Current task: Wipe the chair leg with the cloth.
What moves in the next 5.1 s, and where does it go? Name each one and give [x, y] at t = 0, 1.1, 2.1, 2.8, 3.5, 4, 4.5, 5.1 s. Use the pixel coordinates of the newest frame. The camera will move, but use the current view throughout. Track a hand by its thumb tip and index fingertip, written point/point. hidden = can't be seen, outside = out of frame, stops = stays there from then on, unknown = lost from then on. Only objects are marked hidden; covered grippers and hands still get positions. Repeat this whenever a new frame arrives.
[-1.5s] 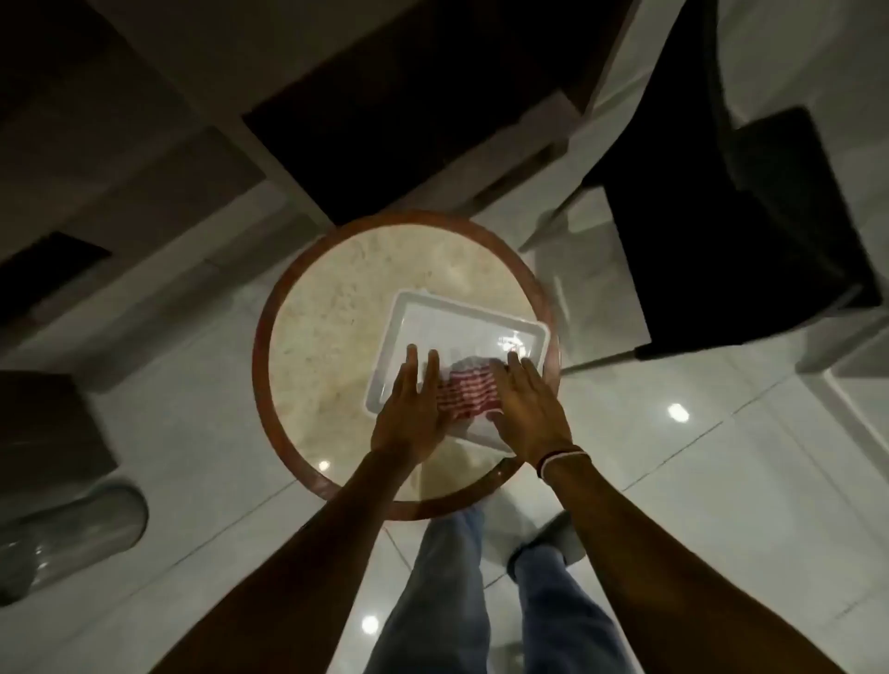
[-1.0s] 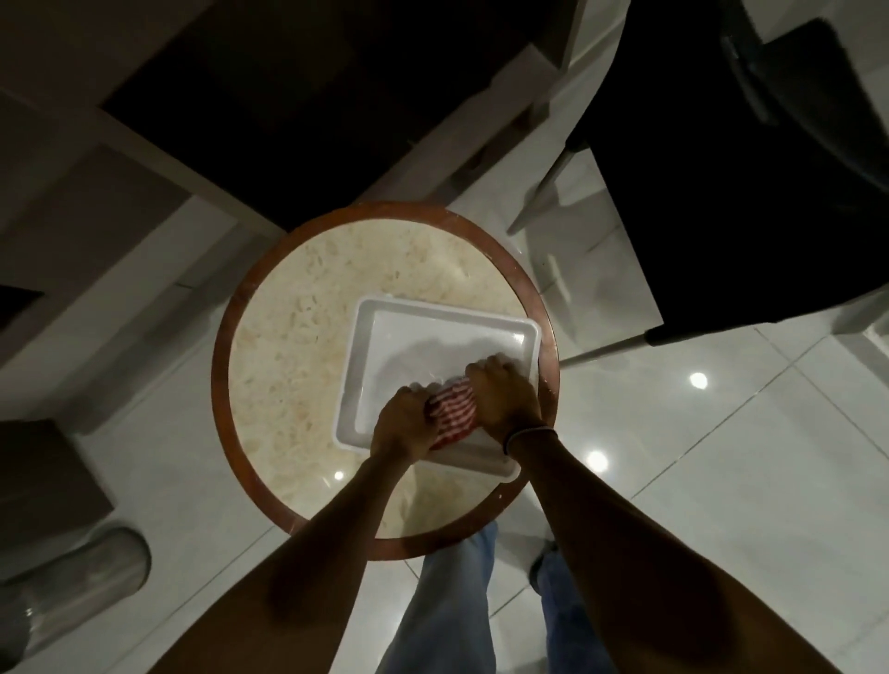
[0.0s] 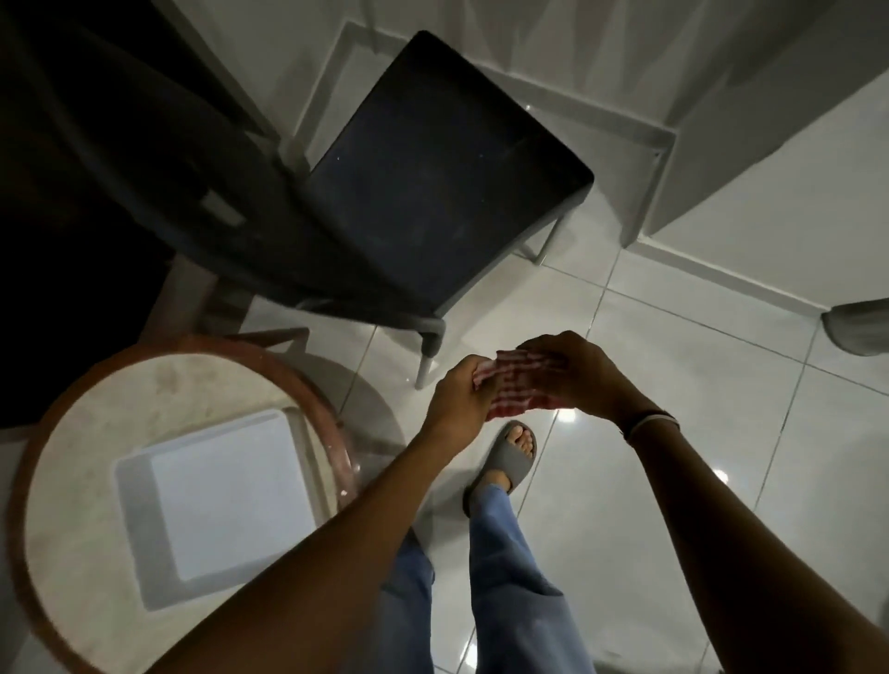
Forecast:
red and white checkered cloth: [522, 382] [603, 224] [582, 197] [575, 201] [572, 213] [557, 228] [560, 221] [563, 233]
left hand: [495, 368]/[498, 372] [583, 189]/[594, 158] [585, 183]/[602, 164] [581, 184]/[597, 166] [575, 214]/[584, 197] [570, 204]/[572, 200] stops
right hand: [528, 377]/[523, 350] [603, 235]/[619, 228] [571, 211]/[581, 190] [584, 208]/[566, 198] [581, 215]/[558, 218] [561, 240]/[550, 232] [565, 235]/[560, 223] [566, 239]/[556, 231]

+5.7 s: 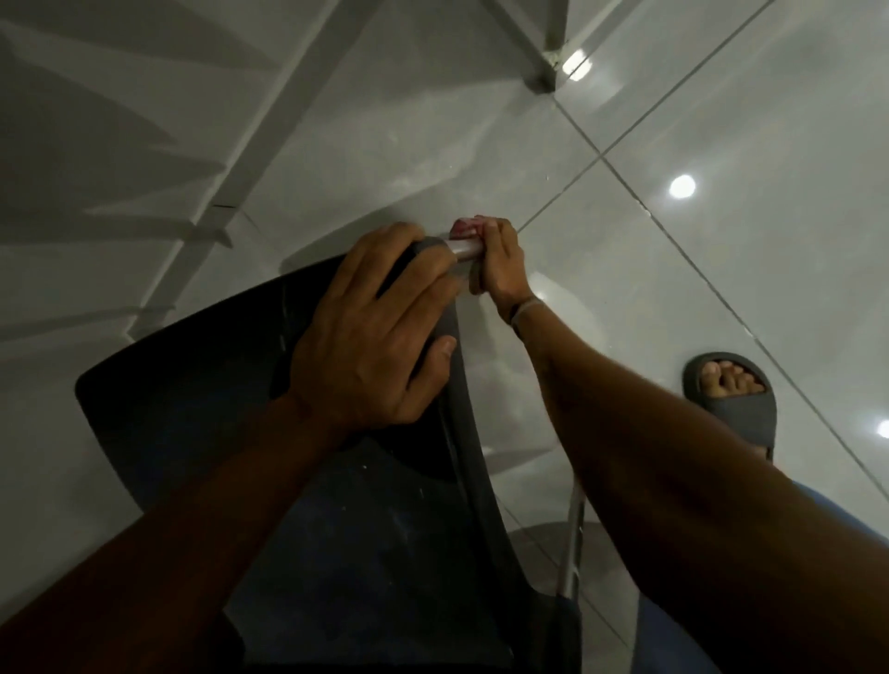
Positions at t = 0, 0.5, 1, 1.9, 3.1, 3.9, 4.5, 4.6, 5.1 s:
red and white checkered cloth: [472, 229] [471, 229] [519, 323] [611, 585] [565, 521] [563, 572] [557, 570] [558, 579] [549, 556]
left hand: [441, 324]/[434, 273] [443, 322]/[434, 266] [458, 356]/[443, 262] [552, 609]/[509, 576] [537, 596]/[505, 566] [537, 597]/[505, 565] [537, 602]/[503, 565] stops
right hand: [486, 227]/[468, 240] [487, 230]/[473, 219] [538, 298]/[513, 299] [634, 586]/[618, 547] [574, 508]/[554, 515] [557, 566]/[541, 561] [561, 553]/[539, 565] [562, 562]/[539, 574] [558, 538]/[538, 544]

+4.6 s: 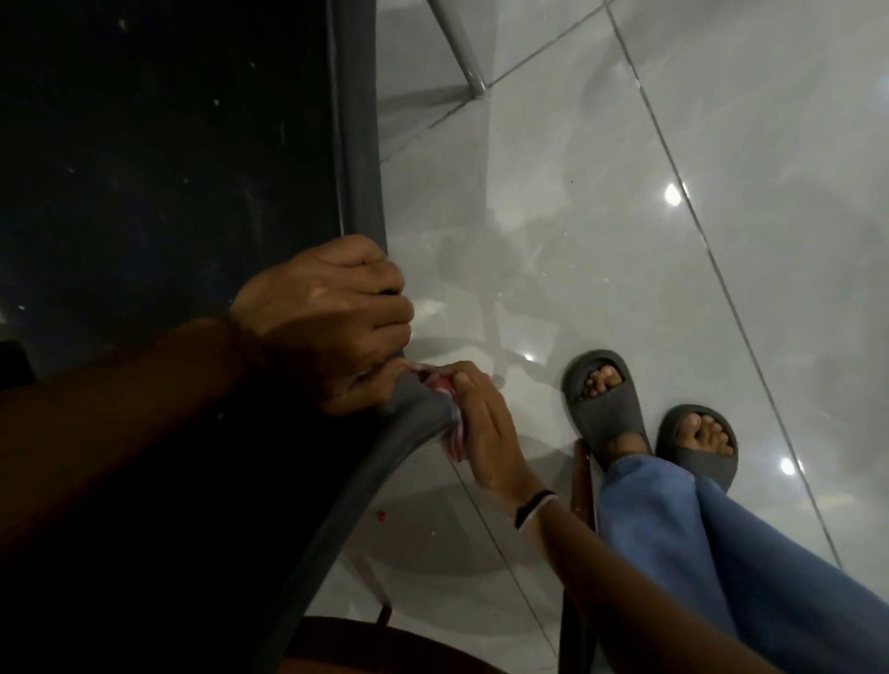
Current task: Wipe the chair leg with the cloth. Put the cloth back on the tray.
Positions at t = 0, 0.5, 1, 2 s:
red and white checkered cloth: [447, 397] [446, 389] [529, 267] outside
left hand: [409, 351]/[382, 329] [408, 344]/[380, 328] [479, 303]/[447, 290] outside
right hand: [455, 374]/[429, 395] [459, 369]/[437, 378] [606, 191]/[576, 228] outside

